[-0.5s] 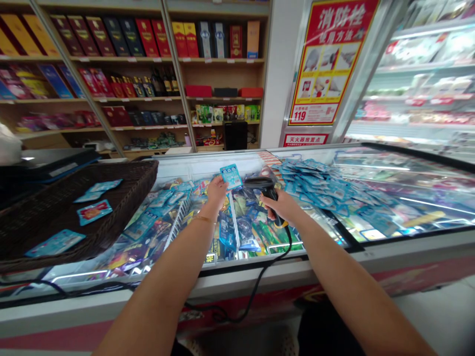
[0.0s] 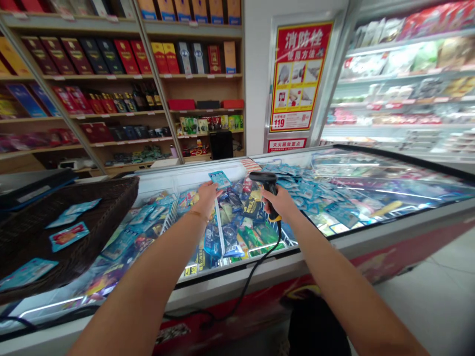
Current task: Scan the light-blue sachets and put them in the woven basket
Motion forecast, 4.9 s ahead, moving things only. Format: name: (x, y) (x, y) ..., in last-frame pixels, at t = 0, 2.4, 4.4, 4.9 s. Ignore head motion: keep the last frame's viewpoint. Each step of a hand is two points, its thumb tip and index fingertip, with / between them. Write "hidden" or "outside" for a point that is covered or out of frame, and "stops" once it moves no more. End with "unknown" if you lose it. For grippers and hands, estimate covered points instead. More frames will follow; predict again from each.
black barcode scanner: (268, 184) (242, 194) (333, 168) (295, 172)
light-blue sachet: hidden (190, 186) (281, 161) hidden
left hand: (220, 184)/(218, 179) (186, 186)/(185, 186) (279, 162)/(275, 158) (251, 168)/(249, 164)
right hand: (258, 190)/(264, 191) (233, 200)/(240, 201) (318, 174)/(324, 175) (284, 178)/(290, 179)

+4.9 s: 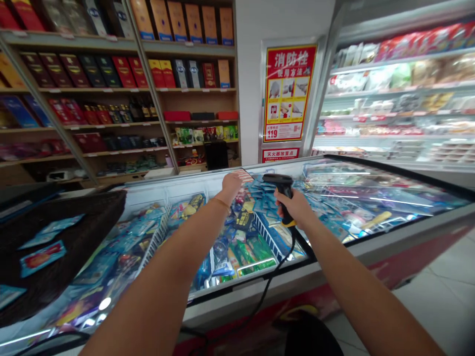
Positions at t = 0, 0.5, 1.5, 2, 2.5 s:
black barcode scanner: (282, 187) (236, 203) stops
light-blue sachet: hidden hidden (165, 207) (191, 202) (209, 201)
right hand: (271, 192)/(278, 193) (227, 208)/(235, 208) (231, 212)/(238, 212) stops

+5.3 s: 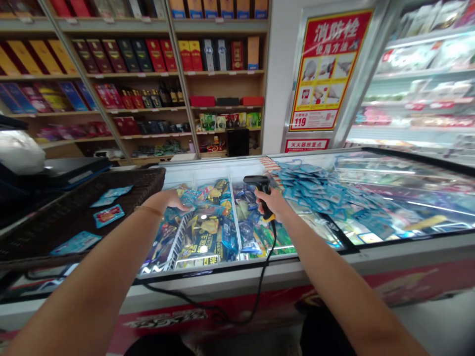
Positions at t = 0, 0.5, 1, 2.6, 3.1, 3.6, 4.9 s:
black barcode scanner: (261, 187) (267, 191) (266, 190) (376, 184) (420, 187) (356, 184) (273, 195)
light-blue sachet: hidden (200, 195) (233, 184) (304, 184) hidden hidden hidden
right hand: (254, 192)/(259, 193) (259, 197)/(264, 199) (258, 196)/(264, 198) (357, 189)/(364, 193) (393, 190)/(400, 195) (339, 190)/(347, 193) (264, 201)/(271, 203)

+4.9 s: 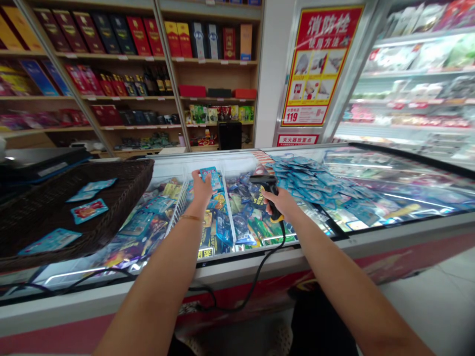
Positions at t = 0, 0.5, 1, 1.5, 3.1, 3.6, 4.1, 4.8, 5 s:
black barcode scanner: (268, 186) (259, 189) (258, 189) (259, 189) (365, 180) (271, 175) (258, 182) (257, 183) (254, 184)
light-blue sachet: (209, 178) (220, 176) (220, 176) (220, 175) hidden hidden hidden hidden hidden
left hand: (212, 174)/(204, 173) (225, 179)/(213, 175) unknown
right hand: (259, 192)/(266, 194) (253, 201)/(258, 200) (253, 201)/(258, 199) (254, 201)/(259, 200) (348, 185)/(354, 187) (262, 181)/(270, 182) (249, 189)/(255, 190) (249, 192)/(256, 191) (248, 193)/(254, 193)

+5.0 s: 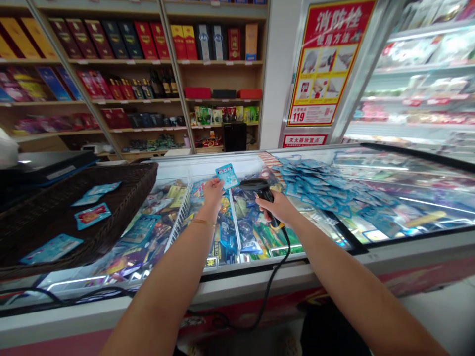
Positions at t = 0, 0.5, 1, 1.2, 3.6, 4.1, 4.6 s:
black barcode scanner: (260, 190) (262, 188) (297, 178) (331, 170) (261, 190) (253, 191) (253, 191)
light-blue sachet: (227, 176) (228, 176) (239, 171) (262, 161) hidden hidden hidden
light-blue sachet: hidden hidden hidden hidden (220, 188) (209, 180) (212, 180)
left hand: (225, 181)/(220, 181) (225, 181)/(220, 181) (234, 176)/(231, 177) (257, 167)/(253, 167) (220, 195)/(212, 191) (213, 186)/(212, 186) (212, 189)/(214, 189)
right hand: (254, 200)/(261, 200) (255, 199)/(261, 198) (286, 186)/(292, 187) (319, 178)/(324, 180) (251, 196)/(258, 197) (247, 203)/(253, 203) (248, 204)/(252, 203)

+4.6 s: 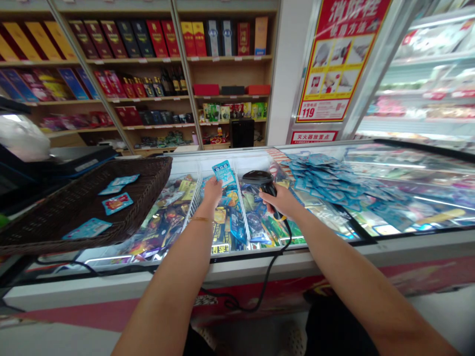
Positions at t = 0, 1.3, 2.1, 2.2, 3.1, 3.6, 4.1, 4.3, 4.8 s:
black barcode scanner: (263, 183) (434, 168) (284, 168) (271, 167) (260, 178) (257, 180) stops
bunch of light-blue sachets: (117, 203) (117, 203) (117, 203) (117, 203) (128, 186) (132, 180) (132, 176) (117, 171) (107, 218)
left hand: (223, 182)/(224, 182) (342, 169)/(338, 167) (197, 157)/(195, 152) (169, 160)/(167, 155) unknown
right hand: (258, 195)/(262, 194) (408, 173)/(413, 177) (272, 173)/(281, 175) (259, 173)/(267, 174) (251, 186)/(258, 188) (249, 191)/(257, 192) (249, 191)/(256, 193) (249, 190)/(257, 192) (250, 192)/(258, 196)

